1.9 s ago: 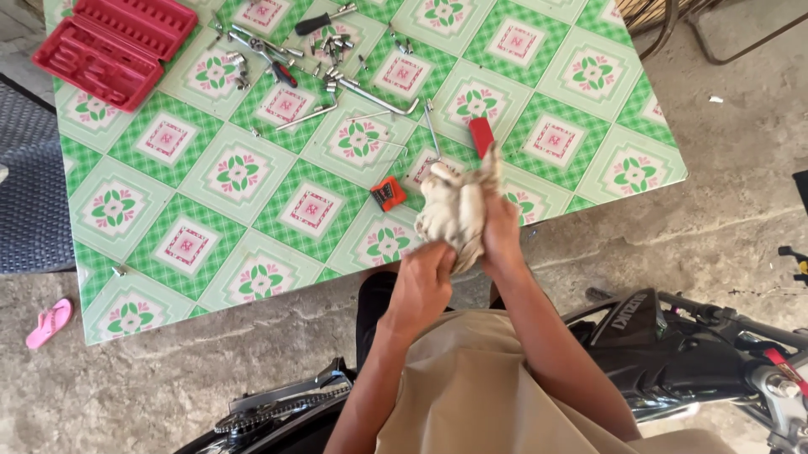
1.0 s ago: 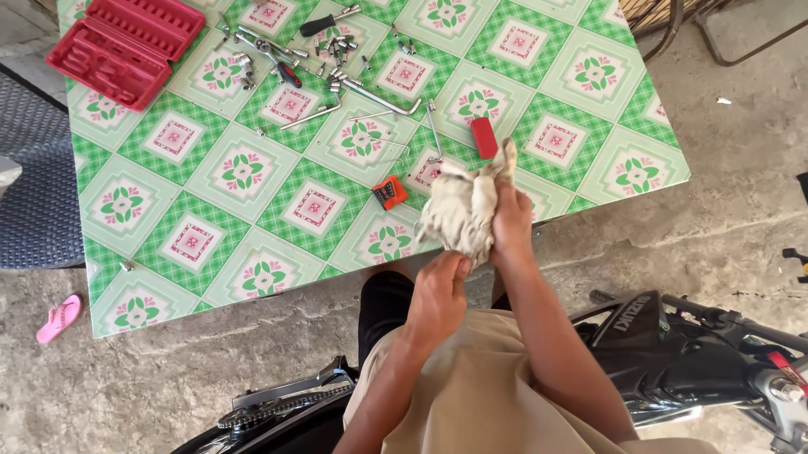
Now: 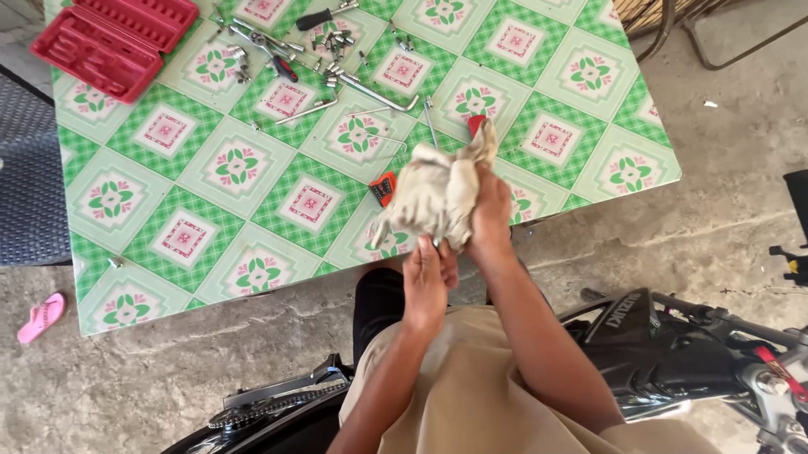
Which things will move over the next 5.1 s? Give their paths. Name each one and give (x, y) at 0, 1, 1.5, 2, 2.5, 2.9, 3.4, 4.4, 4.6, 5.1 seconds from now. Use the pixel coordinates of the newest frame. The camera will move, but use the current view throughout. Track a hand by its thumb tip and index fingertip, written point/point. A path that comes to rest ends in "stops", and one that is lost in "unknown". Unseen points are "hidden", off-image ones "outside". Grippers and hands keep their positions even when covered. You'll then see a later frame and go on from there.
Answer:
cream rag: (439, 193) (502, 188) (459, 221) (439, 235) (444, 234) (478, 218) (459, 218) (475, 192) (464, 207) (449, 242)
medium silver hex key: (437, 241) (429, 209) (429, 233) (429, 257) (417, 156) (408, 163) (421, 167) (393, 158) (410, 143) (411, 170)
left hand: (419, 236)/(441, 257) (403, 245)/(428, 270) (444, 239)/(439, 242) (434, 174)/(435, 164) (409, 121)/(418, 131) (365, 125)/(380, 135) (392, 147)/(394, 151) (357, 143)/(354, 147) (415, 141)/(408, 146) (427, 166)/(416, 167)
right hand: (480, 166)/(458, 167) (535, 167)/(510, 167) (458, 206)/(444, 216) (439, 227)/(437, 221) (440, 225)/(438, 227) (499, 184)/(478, 191) (447, 208)/(453, 211) (480, 172)/(473, 173) (447, 188)/(447, 183) (443, 216)/(440, 220)

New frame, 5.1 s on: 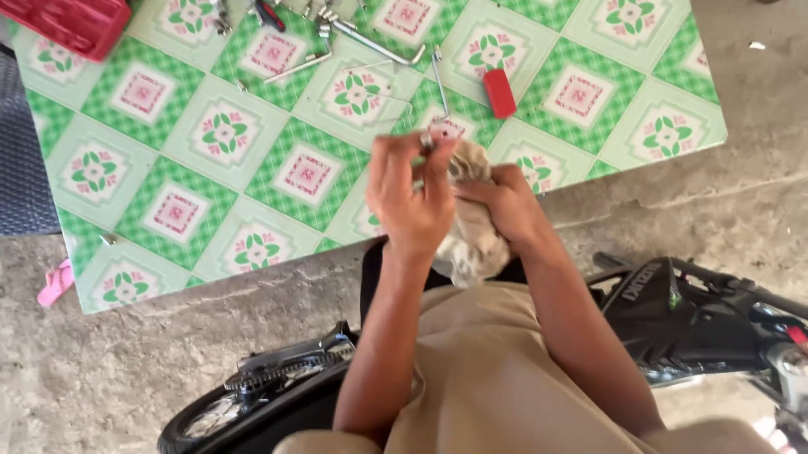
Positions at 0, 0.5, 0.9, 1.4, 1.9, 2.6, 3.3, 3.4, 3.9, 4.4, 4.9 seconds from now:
cream rag: (470, 221) (467, 217) (475, 216) (587, 104) (562, 94) stops
medium silver hex key: (429, 143) (413, 146) (400, 148) (386, 162) (410, 166) (458, 155) (426, 175) (420, 179) (412, 190) (416, 205) (408, 190)
orange and black hex key holder: (403, 168) (403, 168) (403, 168) (403, 168) (403, 168) (400, 153) (369, 179) (364, 181) (358, 181) (381, 190) (386, 183)
left hand: (448, 137)/(435, 139) (436, 147)/(415, 157) (382, 138)/(367, 142) (343, 145)/(355, 149) (382, 147)/(393, 147) (408, 159)/(398, 129) (353, 151)/(372, 157) (345, 153)/(369, 156) (334, 153)/(365, 159) (379, 160)/(394, 178) (384, 156)/(400, 170)
right hand: (463, 189)/(460, 193) (452, 194)/(456, 196) (490, 179)/(492, 171) (598, 56)/(608, 75) (435, 192)/(435, 197) (478, 184)/(465, 192) (468, 201)/(453, 214) (462, 205)/(447, 221) (456, 217)/(443, 231) (434, 241)/(428, 216) (448, 223)/(439, 208)

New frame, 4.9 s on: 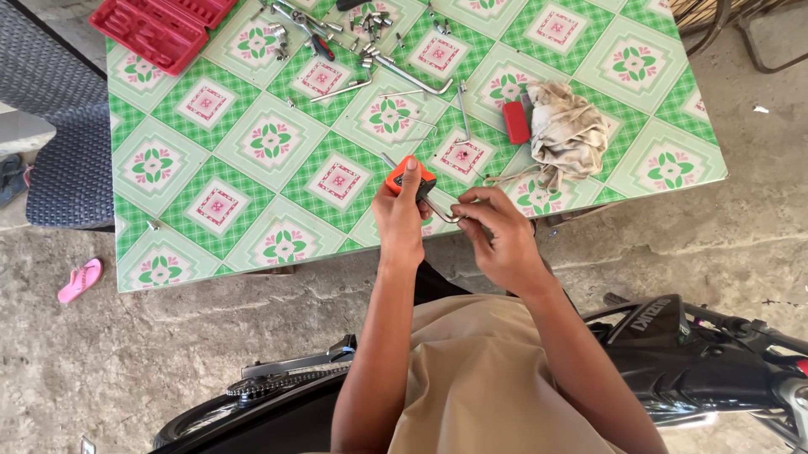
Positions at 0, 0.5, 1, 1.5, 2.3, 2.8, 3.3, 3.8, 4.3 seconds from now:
medium silver hex key: (427, 198) (408, 168) (372, 168) (377, 164) (372, 155) (384, 153) stops
large silver hex key: (413, 78) (413, 78) (413, 78) (413, 78) (436, 73) (483, 136) (526, 159) (538, 151) (543, 133)
orange and black hex key holder: (412, 180) (422, 183) (385, 177) (382, 179) (374, 176) (391, 173) stops
left hand: (410, 162)/(422, 178) (426, 166)/(434, 188) (392, 166)/(385, 172) (387, 175)/(356, 172) (412, 168)/(408, 158) (470, 169)/(474, 163) (505, 186)/(511, 188) (524, 178)/(526, 183) (534, 161)/(527, 153)
right hand: (462, 222)/(456, 207) (450, 205)/(448, 193) (465, 184)/(469, 176) (442, 114)/(438, 98) (458, 112)/(458, 116) (477, 198)/(474, 186) (584, 161)/(595, 161) (575, 157)/(581, 148) (555, 163)/(547, 163)

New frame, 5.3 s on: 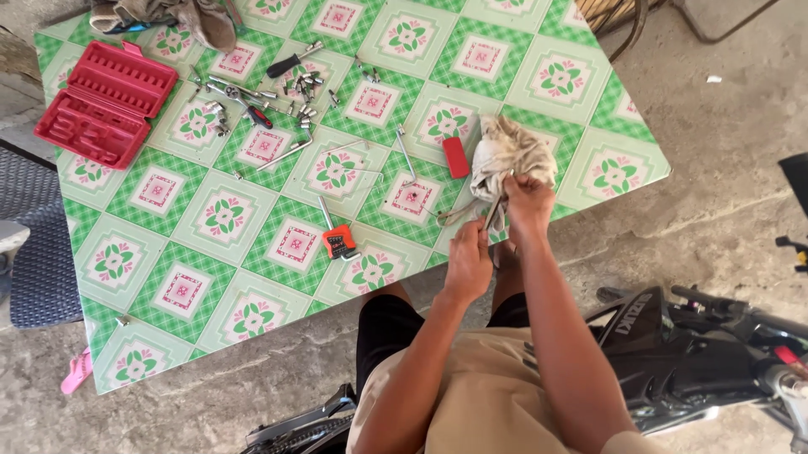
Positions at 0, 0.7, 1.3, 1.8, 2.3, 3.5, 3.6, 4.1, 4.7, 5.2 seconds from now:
cream rag: (511, 158) (499, 161) (491, 166) (503, 159) (501, 169) (506, 174) (506, 174) (506, 174) (495, 178) (510, 170)
large silver hex key: (494, 209) (479, 179) (478, 199) (463, 197) (498, 193) (469, 173) (464, 175) (453, 174) (442, 193) (446, 192)
small red plastic holder: (456, 158) (456, 158) (435, 165) stops
left hand: (483, 232)/(483, 221) (454, 211)/(463, 220) (450, 220)/(464, 227) (444, 226)/(461, 226) (467, 223)/(481, 228) (472, 164)/(470, 179) (470, 171)/(473, 181) (452, 167)/(460, 171) (448, 189)/(450, 197) (455, 191)/(453, 200)
right hand: (506, 178)/(507, 182) (475, 195)/(481, 196) (483, 190)/(489, 196) (494, 188)/(502, 184) (478, 202)/(478, 216) (484, 210)/(490, 197) (488, 205)/(492, 194) (498, 205)/(498, 199) (484, 203)/(508, 177) (506, 195)/(512, 162)

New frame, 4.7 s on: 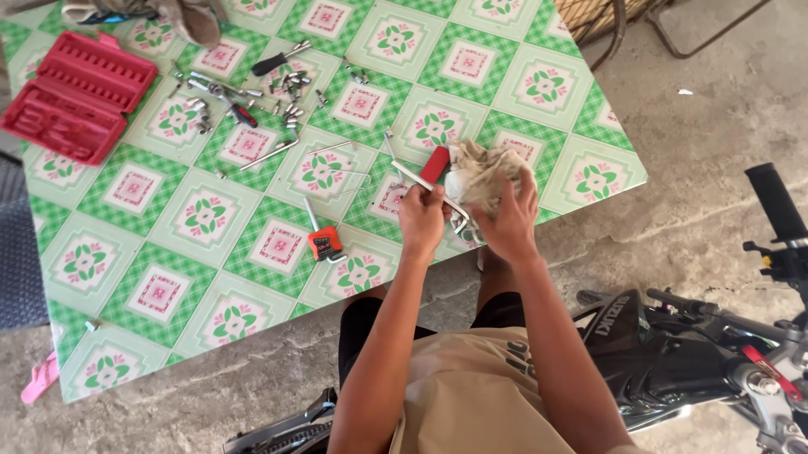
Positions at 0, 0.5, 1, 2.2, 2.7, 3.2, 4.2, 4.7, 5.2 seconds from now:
cream rag: (486, 177) (501, 169) (430, 102) (287, 14) outside stops
large silver hex key: (433, 190) (438, 190) (360, 143) (189, 111) (159, 139) (169, 150) (281, 163) (346, 222) (360, 224)
grey-brown cloth: (187, 19) (187, 19) (187, 19) (187, 19) (187, 19) (86, 12) (389, 163) (394, 261) (425, 306)
left hand: (439, 186)/(441, 195) (446, 189)/(444, 198) (363, 136)/(369, 146) (200, 108)/(214, 114) (161, 133)/(171, 133) (168, 144)/(180, 144) (296, 170)/(298, 174) (374, 243)/(365, 230) (390, 248)/(379, 244)
right hand: (475, 201)/(498, 177) (495, 195)/(502, 162) (434, 124)/(439, 90) (282, 22)/outside (179, 14)/outside (112, 12)/outside (390, 159)/(382, 135) (383, 263)/(388, 217) (426, 310)/(429, 268)

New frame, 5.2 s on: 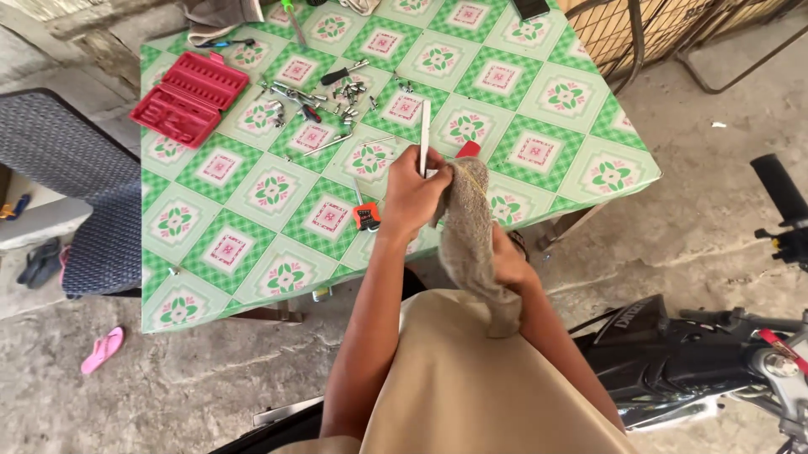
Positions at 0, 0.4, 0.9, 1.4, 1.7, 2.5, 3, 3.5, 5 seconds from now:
large silver hex key: (424, 145) (431, 157) (461, 166) (478, 165) hidden hidden (459, 199) (451, 173) (454, 180)
grey-brown cloth: (470, 233) (463, 208) (469, 210) (483, 197) (487, 203) (472, 189) (495, 184) (474, 219) (475, 214)
left hand: (447, 169)/(438, 166) (431, 157)/(445, 153) (440, 194)/(465, 164) (448, 214)/(445, 197) (457, 231)/(457, 227) (446, 211)/(453, 234) (432, 223)/(436, 245) (417, 201)/(429, 218) (430, 210)/(430, 212)
right hand: (463, 252)/(467, 216) (451, 195)/(454, 160) (454, 194)/(452, 185) (464, 195)/(475, 177) (487, 178)/(493, 169) (475, 166)/(495, 154) (521, 148)/(516, 148) (468, 215)/(470, 196) (467, 194)/(474, 177)

